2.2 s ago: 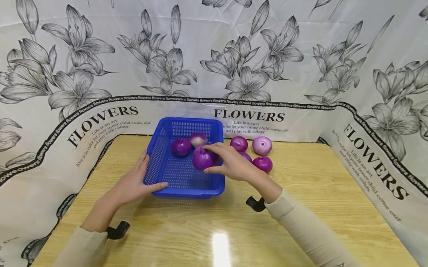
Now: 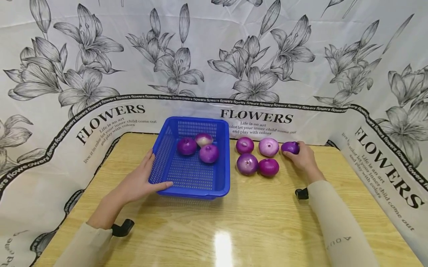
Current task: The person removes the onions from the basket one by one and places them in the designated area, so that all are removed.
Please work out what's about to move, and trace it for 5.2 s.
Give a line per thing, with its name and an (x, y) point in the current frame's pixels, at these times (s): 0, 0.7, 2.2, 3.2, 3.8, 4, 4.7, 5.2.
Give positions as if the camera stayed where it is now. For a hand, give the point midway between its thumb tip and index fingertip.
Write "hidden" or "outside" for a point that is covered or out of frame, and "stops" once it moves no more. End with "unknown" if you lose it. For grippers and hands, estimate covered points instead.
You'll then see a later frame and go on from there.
light purple onion: (209, 154) (209, 154) (209, 154) (208, 154) (207, 158) (207, 159) (199, 153) (203, 149)
right hand: (297, 146) (299, 144) (225, 149) (210, 151) (211, 157) (210, 157) (206, 151) (211, 149)

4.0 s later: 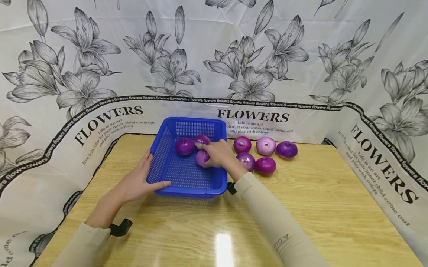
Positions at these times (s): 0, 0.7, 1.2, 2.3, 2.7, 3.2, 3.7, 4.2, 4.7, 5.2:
light purple onion: (205, 158) (196, 152) (199, 148) (248, 153) (269, 154) (288, 159) (288, 165) stops
right hand: (207, 156) (203, 150) (208, 149) (256, 154) (276, 154) (295, 158) (292, 164) (293, 162) (282, 154) (248, 145)

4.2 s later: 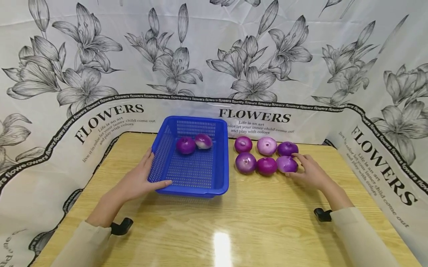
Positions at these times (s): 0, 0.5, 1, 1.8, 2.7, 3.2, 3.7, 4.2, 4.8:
purple onion with white patch: (204, 142) (204, 142) (204, 142) (204, 142) (203, 145) (203, 145) (206, 142) (229, 145) (245, 162)
right hand: (295, 163) (284, 154) (250, 145) (211, 141) (208, 147) (206, 146) (210, 143) (232, 147) (249, 164)

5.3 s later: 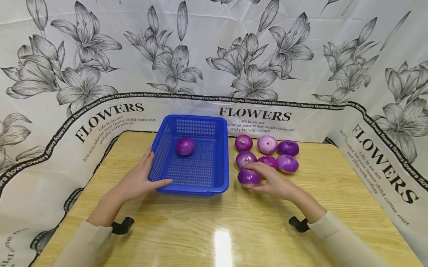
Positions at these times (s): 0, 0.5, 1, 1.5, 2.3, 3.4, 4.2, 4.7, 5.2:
purple onion with white patch: (249, 178) (252, 185) (253, 185) (255, 191) stops
magenta purple onion: (185, 147) (185, 147) (185, 147) (185, 147) (185, 147) (184, 147) (183, 143) (201, 138) (222, 146)
right hand: (253, 178) (255, 184) (262, 182) (263, 171) (217, 143) (191, 140) (189, 143) (206, 138) (224, 145)

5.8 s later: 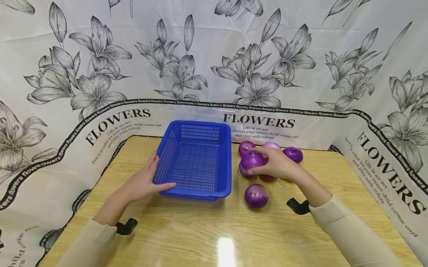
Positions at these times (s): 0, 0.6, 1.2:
magenta purple onion: (253, 162) (281, 179) (283, 193)
right hand: (256, 160) (282, 177) (284, 190)

